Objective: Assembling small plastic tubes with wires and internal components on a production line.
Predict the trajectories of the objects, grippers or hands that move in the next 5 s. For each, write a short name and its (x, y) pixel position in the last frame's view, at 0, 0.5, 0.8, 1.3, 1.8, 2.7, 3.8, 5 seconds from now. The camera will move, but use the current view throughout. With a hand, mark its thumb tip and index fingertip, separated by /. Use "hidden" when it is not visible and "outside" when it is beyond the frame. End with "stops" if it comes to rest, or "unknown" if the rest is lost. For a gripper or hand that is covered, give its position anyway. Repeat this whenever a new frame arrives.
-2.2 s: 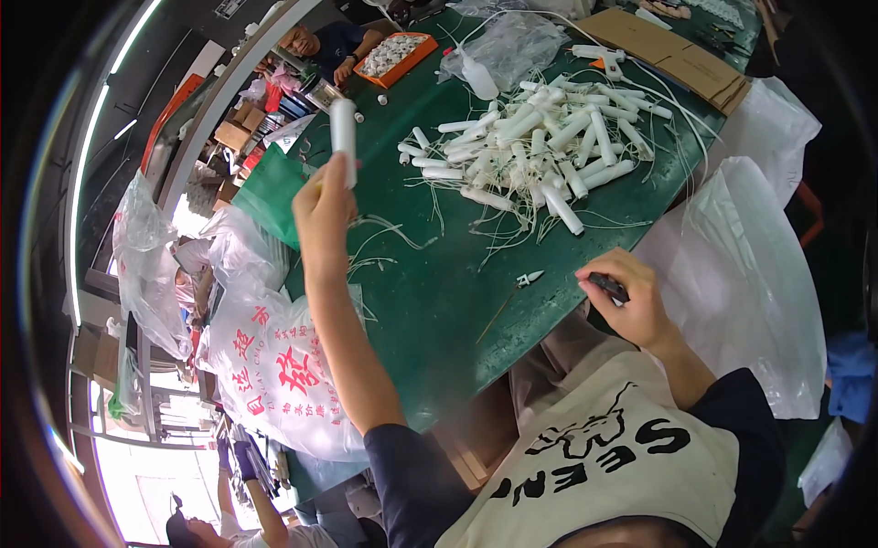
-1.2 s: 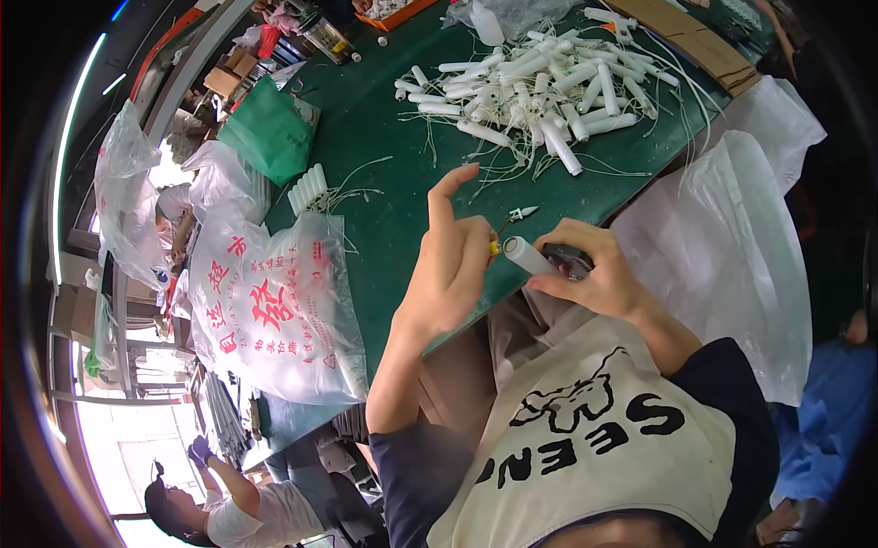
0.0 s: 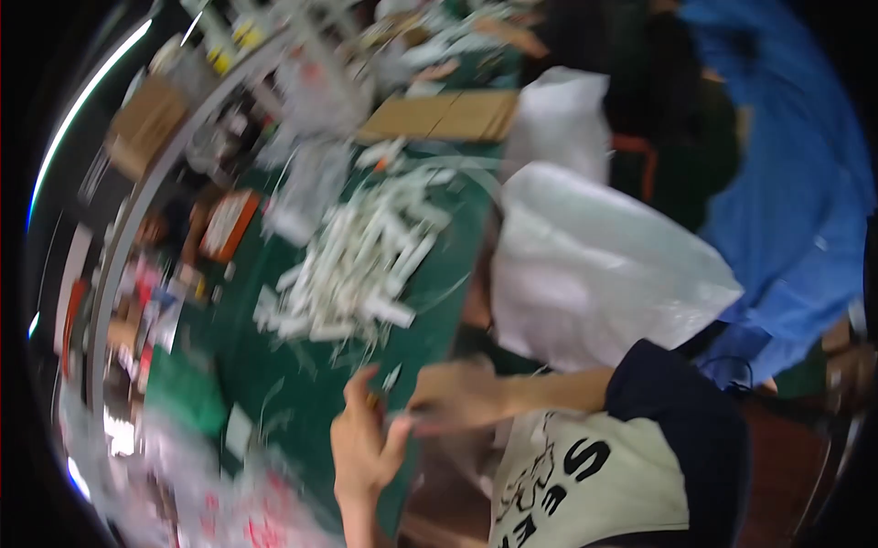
small remote control: (428, 408) (428, 395) (447, 358) (444, 389) (467, 347) (466, 369) (526, 328) hidden
white plastic candle tube with wires: (401, 419) (398, 409) (408, 374) (415, 403) (434, 359) (430, 388) (417, 400) (465, 361)
thin stick with white flame-shaped bulb: (388, 385) (388, 385) (388, 385) (393, 380) (396, 377) (417, 361) (402, 380) (393, 356)
left hand: (418, 414)/(371, 370) (353, 396)/(342, 364) (345, 379)/(332, 346) (384, 383)/(371, 354) (397, 392)/(386, 394) (405, 384)/(411, 383) (401, 395)/(418, 385) (395, 369)/(403, 364)
right hand: (420, 428)/(414, 406) (418, 416)/(414, 389) (426, 386)/(423, 362) (428, 405)/(419, 387) (445, 366)/(445, 345) (443, 392)/(438, 371) (514, 308)/(502, 320) (474, 357)/(471, 340)

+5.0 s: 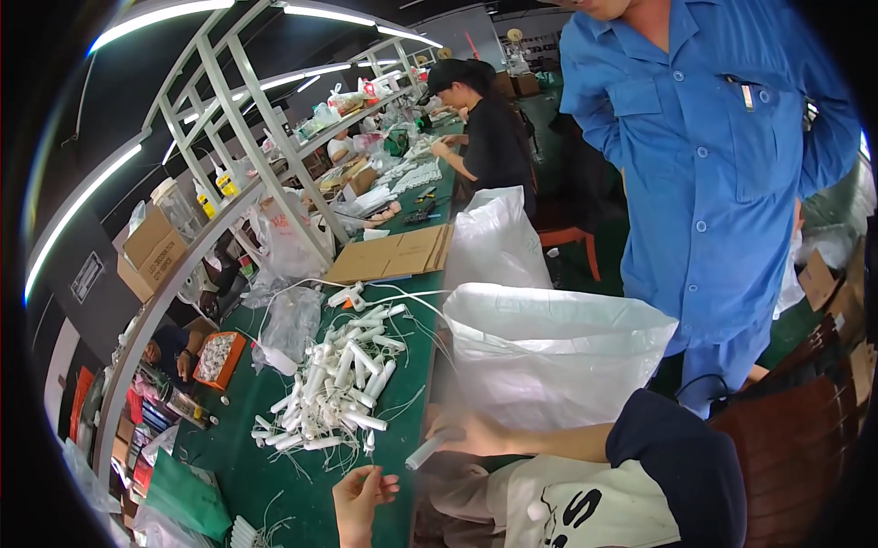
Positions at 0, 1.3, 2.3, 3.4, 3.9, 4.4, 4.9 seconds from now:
small remote control: hidden (416, 442) (406, 466) (403, 435) (406, 430) (407, 423) (413, 424)
white plastic candle tube with wires: (428, 449) (392, 460) (366, 473) (246, 520) stops
pair of yellow batteries: hidden hidden (368, 487) hidden (252, 456) (259, 456) hidden
thin stick with white flame-shaped bulb: (370, 458) (363, 478) stops
small white plastic cap: (260, 442) (260, 442) (260, 442) (260, 442) (260, 442) (258, 442) (242, 423)
left hand: (375, 469)/(381, 466) (378, 453)/(412, 466) (380, 473)/(376, 464) (254, 516)/(246, 533) (262, 446)/(253, 455) (266, 445)/(260, 455) (243, 425)/(242, 437)
right hand: (439, 449)/(432, 436) (414, 437)/(392, 436) (397, 482)/(387, 465) (393, 440)/(385, 438) (396, 436)/(389, 432) (397, 430)/(389, 425) (404, 434)/(395, 431)

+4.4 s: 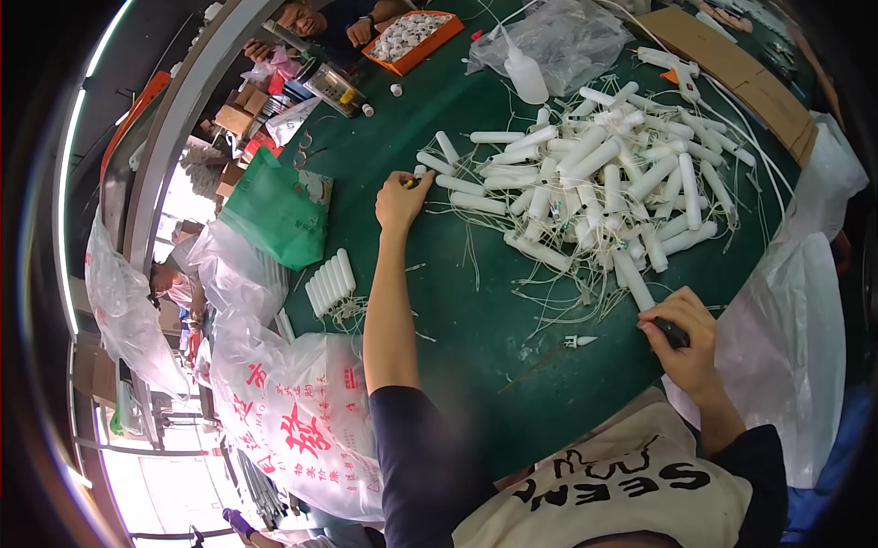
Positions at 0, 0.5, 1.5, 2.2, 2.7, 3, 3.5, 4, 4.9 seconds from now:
small remote control: (671, 333) (674, 340) (664, 337) (658, 324) (675, 339) (671, 349) (662, 358) (671, 335) (533, 369)
white plastic candle tube with wires: (435, 163) (435, 163) (442, 168) (442, 155) (503, 289) (483, 294) (416, 384) (348, 522) outside
pair of yellow batteries: (409, 182) hidden hidden (395, 158) (477, 269) (442, 256) (378, 291) (307, 354) (362, 395)
small white plastic cap: (420, 171) (408, 131) (450, 71) stops
left hand: (427, 174)/(410, 180) (408, 132)/(397, 145) (426, 147)/(410, 170) (418, 141)/(411, 155) (485, 263)/(489, 239) (467, 254)/(466, 230) (405, 265)/(400, 247) (319, 318)/(335, 285) (371, 389)/(399, 343)
right hand: (649, 322)/(650, 314) (650, 333)/(647, 324) (641, 330)/(644, 323) (638, 321)/(644, 313) (650, 334)/(652, 340) (649, 343)/(646, 347) (637, 352)/(640, 355) (645, 330)/(642, 333) (499, 393)/(484, 360)

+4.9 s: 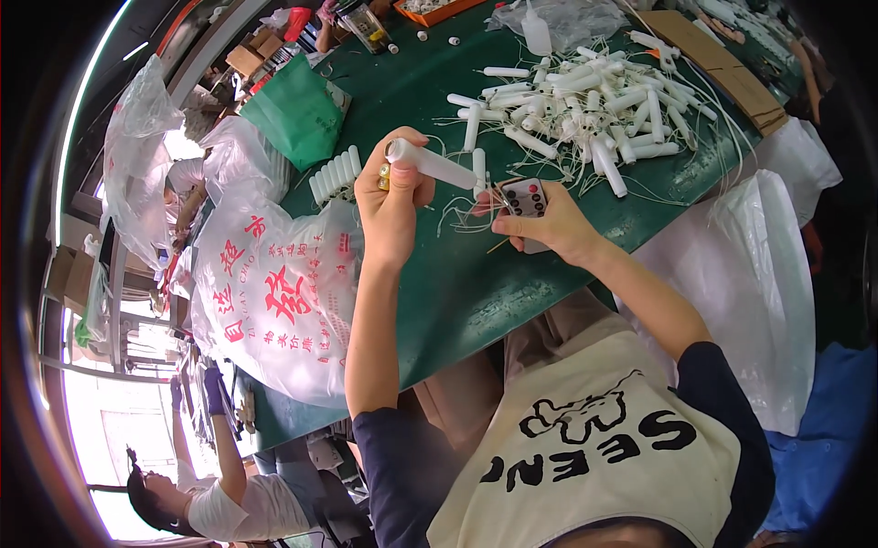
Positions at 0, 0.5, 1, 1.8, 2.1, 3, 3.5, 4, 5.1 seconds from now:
small remote control: (525, 208) (572, 187) (622, 151) (617, 271) (689, 286) (606, 275) (602, 280) (635, 267) (636, 253)
white plastic candle tube with wires: (434, 164) (431, 163) (374, 200) (575, 265) (649, 301) (563, 270) (561, 273) (601, 248) (599, 228)
pair of yellow batteries: (386, 177) (397, 179) (439, 197) (536, 244) (506, 245) (526, 245) (542, 260) hidden hidden
left hand: (403, 155)/(426, 142) (425, 157)/(427, 144) (260, 263)/(318, 159) (592, 230)/(591, 227) (503, 197)/(519, 158) (519, 204)/(540, 147) (533, 221)/(571, 181) (529, 219)/(517, 212) (542, 176)/(545, 190)
right hand: (496, 224)/(483, 201) (536, 181)/(537, 161) (601, 143)/(611, 114) (580, 315)/(582, 275) (658, 344)/(632, 320) (580, 295)/(576, 267) (578, 300)/(575, 272) (605, 279)/(612, 251) (605, 269)/(603, 235)

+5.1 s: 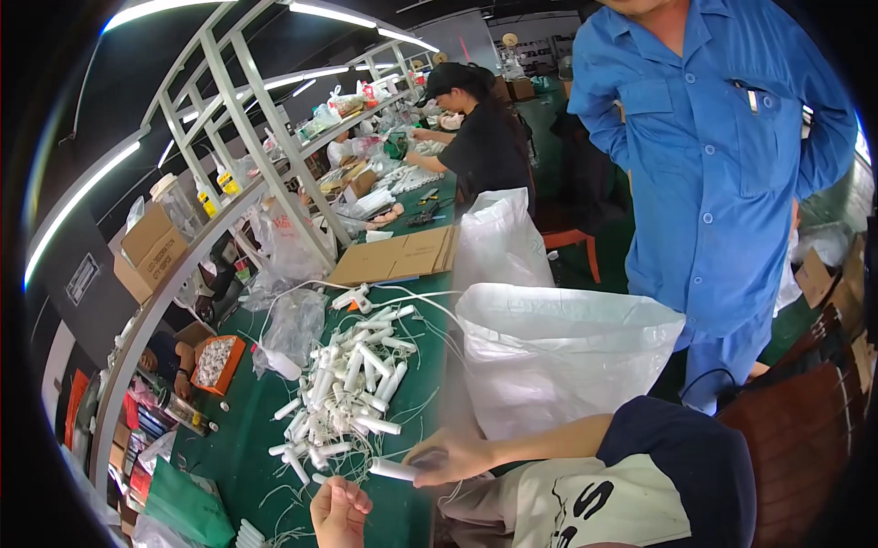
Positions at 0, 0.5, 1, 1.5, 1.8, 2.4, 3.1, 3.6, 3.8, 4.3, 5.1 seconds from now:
small remote control: (428, 458) (433, 459) (428, 463) (430, 467) (434, 422) (477, 434) (441, 448) (444, 430) (427, 450) (419, 455) (405, 454)
white plastic candle tube with wires: (394, 470) (386, 477) (380, 487) (378, 500) (364, 499) (365, 507) (404, 482) (403, 478) (384, 487) (380, 482) (321, 485)
thin stick with white flame-shaped bulb: hidden (349, 461) (366, 465) (373, 475) (378, 507) (365, 472) (371, 478) (381, 499) hidden hidden hidden
left hand: (331, 479)/(343, 483) (346, 478)/(359, 488) (357, 484)/(365, 485) (375, 493)/(393, 478) (362, 478)/(383, 468) (363, 475)/(388, 468) (373, 489)/(385, 480) (379, 499)/(371, 497) (367, 470)/(396, 467) (370, 470)/(407, 477) (350, 480)/(350, 473)
right hand: (419, 485)/(403, 469) (418, 487)/(407, 471) (418, 484)/(404, 472) (422, 486)/(403, 474) (418, 433)/(406, 426) (459, 426)/(460, 438) (436, 471)/(423, 457) (434, 442)/(420, 437) (418, 446)/(400, 445) (409, 446)/(391, 444) (393, 473)/(373, 454)

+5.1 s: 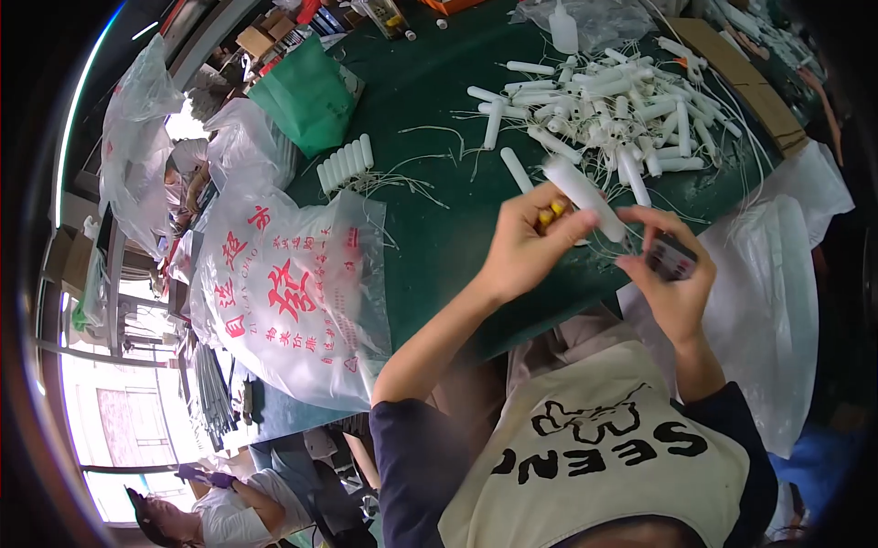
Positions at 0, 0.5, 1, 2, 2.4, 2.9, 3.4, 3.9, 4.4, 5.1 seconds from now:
small remote control: (669, 258) (700, 229) (695, 227) (690, 270) (729, 274) (696, 288) (676, 283) (662, 286) (650, 292) (649, 284)
white plastic candle tube with wires: (583, 196) (372, 132) (371, 140) (384, 147) stops
white plastic candle tube with wires: (517, 170) (517, 170) (517, 170) (488, 125) (623, 227) (651, 262) (626, 258) (624, 270) (607, 270) (608, 261)
pair of yellow batteries: (551, 212) hidden hidden (472, 133) (571, 258) (598, 255) (619, 253) hidden hidden hidden
left hand: (587, 210)/(588, 199) (382, 131)/(366, 143) (380, 147)/(356, 149) (496, 126)/(474, 139) (625, 229)/(631, 231) (636, 250)/(635, 210) (617, 232)/(617, 155) (661, 247)/(647, 162) (608, 222)/(615, 168) (541, 242)/(529, 236)
right hand: (630, 252)/(643, 215) (675, 215)/(677, 211) (673, 216)/(672, 210) (671, 259)/(674, 252) (710, 273)/(690, 251) (656, 297)/(666, 270) (643, 289)/(654, 266) (631, 287)/(641, 265) (622, 293)/(629, 271) (621, 282)/(623, 268)

